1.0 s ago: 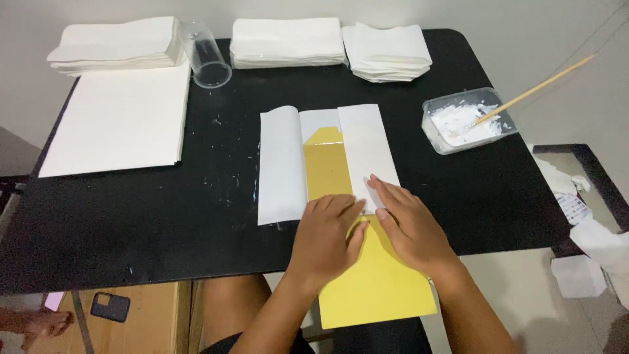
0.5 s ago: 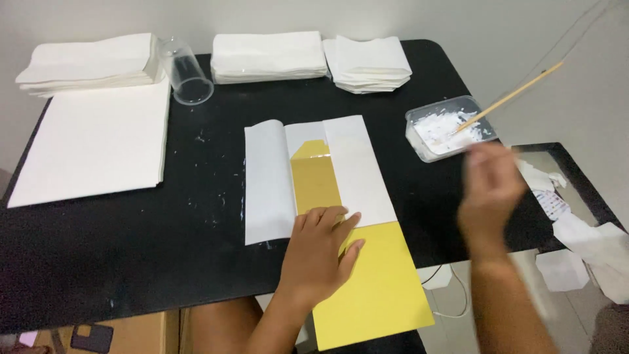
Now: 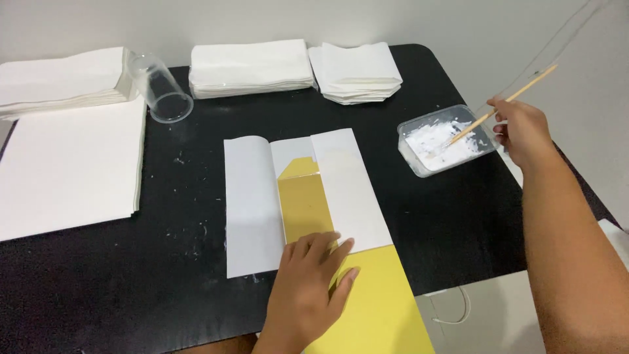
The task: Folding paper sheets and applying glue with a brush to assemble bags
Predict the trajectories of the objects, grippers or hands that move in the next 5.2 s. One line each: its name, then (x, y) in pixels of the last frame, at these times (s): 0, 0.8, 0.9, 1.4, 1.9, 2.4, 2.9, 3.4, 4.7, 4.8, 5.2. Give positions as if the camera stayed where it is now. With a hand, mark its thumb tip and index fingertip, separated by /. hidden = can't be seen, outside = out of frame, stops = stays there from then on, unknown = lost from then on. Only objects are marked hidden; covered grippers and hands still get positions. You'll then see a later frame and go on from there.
long wooden glue brush: (496, 109) (523, 83) (536, 80) (549, 90) (546, 95) (540, 109) (528, 109) (373, 132) (256, 174) (257, 167) (255, 166)
left hand: (353, 273)/(350, 246) (351, 274)/(346, 247) (351, 274)/(347, 248) (352, 275)/(348, 250) (352, 276)/(345, 252) (349, 273)/(344, 249) (332, 269)/(328, 250) (308, 271)/(285, 248) (301, 267)/(284, 244) stops
right hand: (496, 99)/(491, 106) (509, 88)/(499, 94) (518, 86)/(506, 93) (532, 89)/(519, 98) (522, 99)/(516, 101) (548, 100)/(538, 106) (543, 97)/(536, 102) (367, 124)/(380, 118) (256, 195)/(254, 185) (255, 187)/(257, 176) (252, 188)/(254, 176)

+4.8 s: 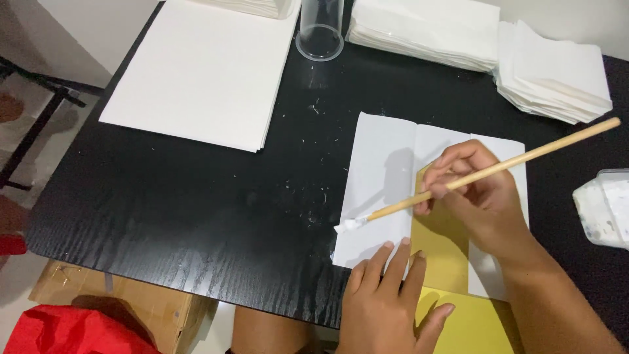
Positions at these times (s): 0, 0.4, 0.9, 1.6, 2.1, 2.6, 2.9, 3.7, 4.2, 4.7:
long wooden glue brush: (477, 176) (482, 176) (444, 180) (458, 172) (459, 167) (485, 160) (467, 166) (487, 166) (481, 162) (478, 140)
right hand: (429, 186)/(436, 174) (428, 187)/(437, 174) (411, 189)/(410, 178) (421, 177)/(429, 166) (422, 171)/(431, 159) (437, 166)/(450, 153) (428, 174)/(437, 163) (447, 170)/(455, 150) (441, 164)/(454, 149) (435, 144)/(448, 136)

